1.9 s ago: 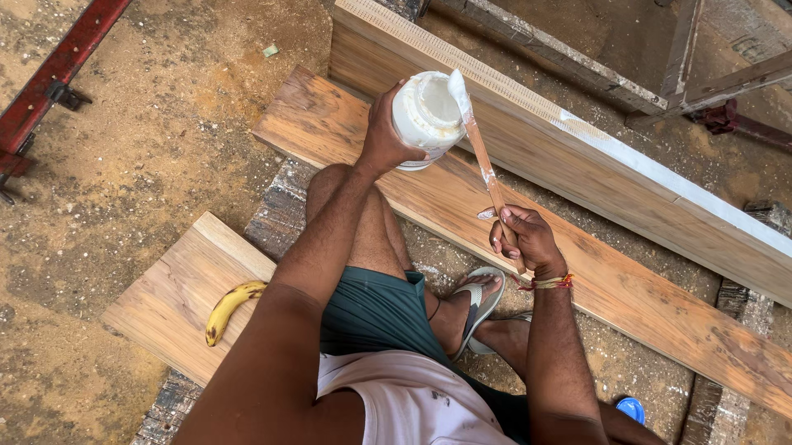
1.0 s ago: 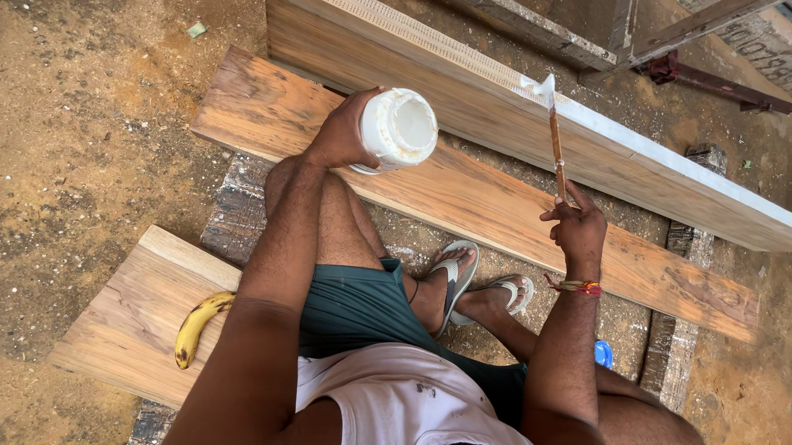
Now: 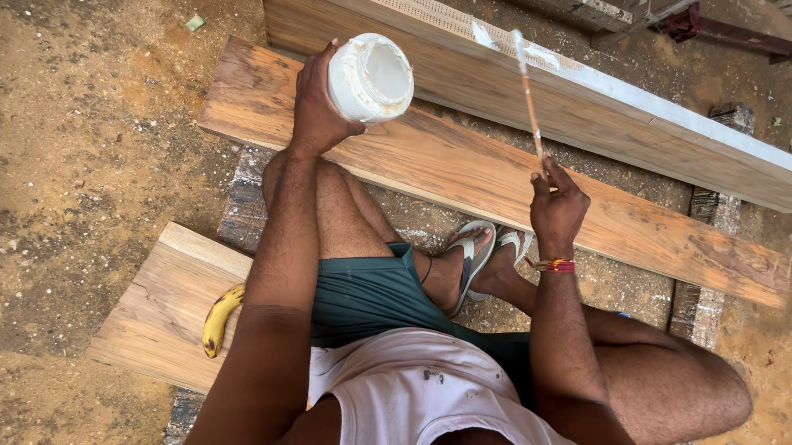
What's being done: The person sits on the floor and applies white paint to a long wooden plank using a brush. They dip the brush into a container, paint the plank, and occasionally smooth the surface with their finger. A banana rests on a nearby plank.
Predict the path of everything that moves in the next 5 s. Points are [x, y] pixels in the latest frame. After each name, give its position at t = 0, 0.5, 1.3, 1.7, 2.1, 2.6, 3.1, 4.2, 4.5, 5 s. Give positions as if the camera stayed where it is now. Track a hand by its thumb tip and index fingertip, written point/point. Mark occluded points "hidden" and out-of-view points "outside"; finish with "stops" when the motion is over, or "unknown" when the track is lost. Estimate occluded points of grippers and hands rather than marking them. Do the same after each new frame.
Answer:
white plastic jar: [370, 79] [381, 95] [369, 95] [372, 98] [369, 99] stops
wooden applicator stick with white tip: [530, 105] [527, 110] [485, 84] [574, 108] [588, 104] [482, 69] [563, 84] [510, 56] [469, 66] [575, 100]
left hand: [367, 129]/[335, 44] [368, 143]/[356, 56] [364, 143]/[342, 56] [364, 147]/[345, 58] [362, 149]/[340, 62] stops
right hand: [536, 176]/[548, 157] [542, 177]/[545, 154] [499, 154]/[505, 131] [595, 171]/[596, 146] [583, 164]/[591, 147] [502, 143]/[506, 118] [561, 144]/[571, 122] [522, 132]/[534, 108] [480, 135]/[487, 114] [561, 164]/[573, 148]

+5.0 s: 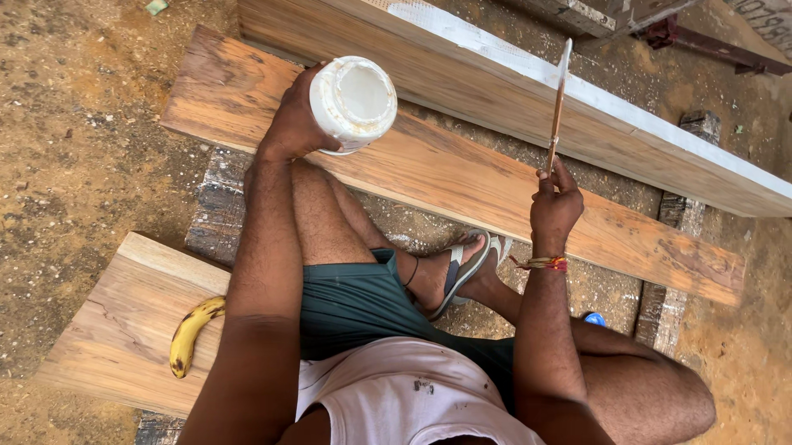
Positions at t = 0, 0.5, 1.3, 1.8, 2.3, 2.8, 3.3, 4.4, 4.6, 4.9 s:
wooden applicator stick with white tip: [558, 109] [574, 114] [487, 94] [592, 105] [594, 119] [475, 82] [533, 85] [461, 57] [503, 51] [425, 71]
right hand: [543, 171]/[555, 156] [571, 170]/[583, 155] [496, 161]/[502, 143] [567, 173]/[585, 153] [577, 182]/[590, 167] [478, 153]/[487, 135] [546, 150]/[552, 131] [483, 112]/[486, 88] [509, 116]/[519, 96] [433, 136]/[441, 113]

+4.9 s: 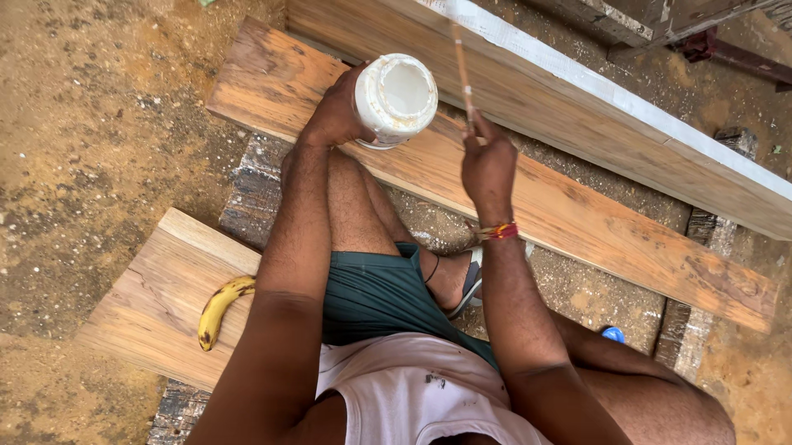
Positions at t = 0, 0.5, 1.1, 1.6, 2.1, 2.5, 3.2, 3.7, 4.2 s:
wooden applicator stick with white tip: [463, 72] [457, 88] [480, 73] [477, 65] [499, 71] [402, 39] [488, 82] [516, 73] [515, 45]
right hand: [466, 135]/[474, 114] [471, 164]/[480, 141] [481, 147]/[493, 120] [479, 136]/[490, 109] [502, 141]/[513, 119] [423, 123]/[430, 97] [492, 161]/[509, 132] [516, 139]/[530, 113] [528, 113]/[542, 91]

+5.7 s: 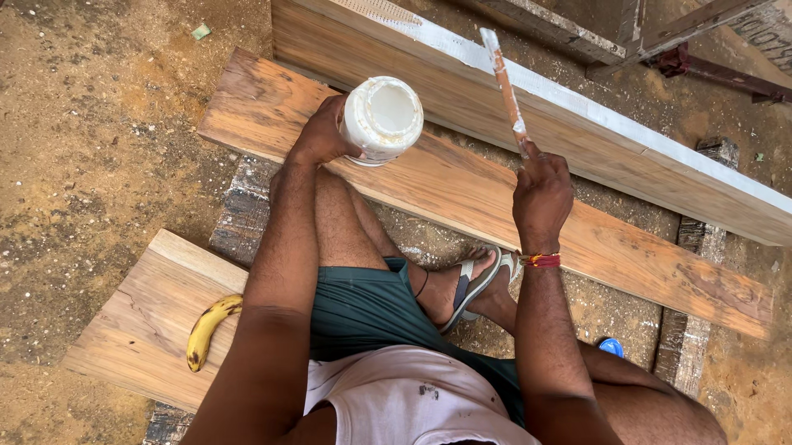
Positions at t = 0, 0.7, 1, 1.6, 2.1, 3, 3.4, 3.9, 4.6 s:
white plastic jar: [381, 119] [383, 118] [381, 124] [379, 128] [382, 127] [412, 122] [471, 173] [459, 131] [404, 78]
wooden applicator stick with white tip: [506, 91] [508, 86] [474, 62] outside [425, 3] [514, 169] [527, 193] [500, 171] [466, 131]
left hand: [365, 158]/[354, 97] [365, 160]/[356, 94] [360, 165]/[352, 101] [359, 169]/[354, 106] [361, 168]/[351, 93] [401, 167]/[386, 84] [443, 182]/[478, 143] [440, 136]/[450, 102] [411, 126]/[364, 52]
right hand: [520, 175]/[528, 143] [513, 169]/[524, 141] [506, 140]/[509, 112] [399, 28]/[384, 8] [489, 62]/[486, 32] [554, 219]/[555, 200] [544, 209]/[532, 195] [527, 184]/[517, 172] [514, 162]/[501, 161]

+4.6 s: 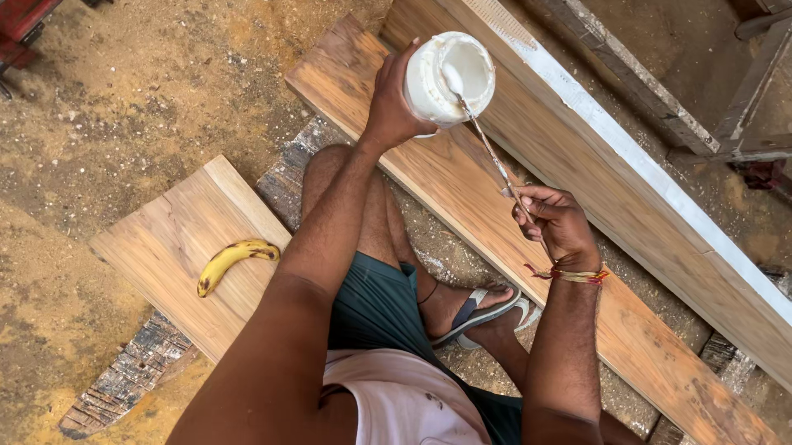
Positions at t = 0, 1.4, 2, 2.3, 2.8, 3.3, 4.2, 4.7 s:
white plastic jar: [448, 80] [388, 61] [397, 78] stops
wooden applicator stick with white tip: [490, 153] [508, 95] [464, 40] [455, 29] [487, 35] [460, 40] [486, 47] [524, 70]
left hand: [440, 131]/[418, 41] [399, 107]/[345, 35] [398, 127]/[357, 54] [393, 128]/[356, 54] [392, 131]/[357, 58] [392, 128]/[358, 57] stops
right hand: [527, 200]/[515, 194] [517, 167]/[526, 146] [481, 115]/[485, 93] [478, 95]/[481, 71] [496, 101]/[501, 74] [476, 111]/[480, 84] [498, 133]/[508, 100] [521, 147]/[536, 119]

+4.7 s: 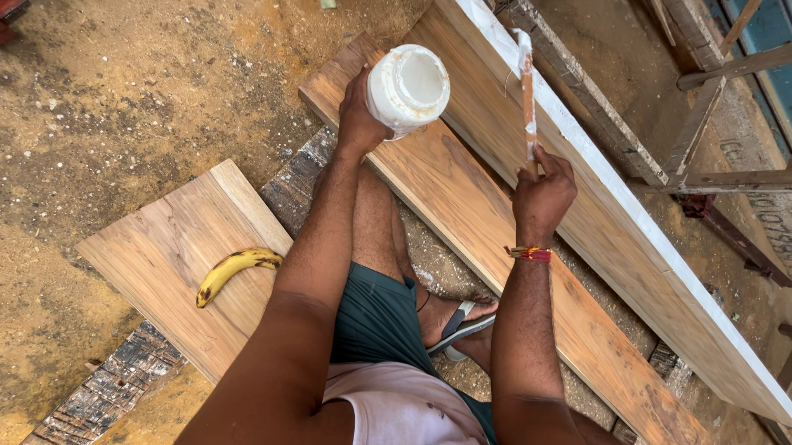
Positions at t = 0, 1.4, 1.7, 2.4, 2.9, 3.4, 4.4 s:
wooden applicator stick with white tip: [528, 99] [495, 60] [508, 67] [489, 80] [505, 75] [497, 96] [510, 109]
right hand: [519, 170]/[536, 145] [501, 128]/[514, 102] [504, 132]/[514, 114] [509, 131]/[512, 113] [512, 131]/[516, 112] [524, 159]/[527, 143] [518, 182]/[531, 162]

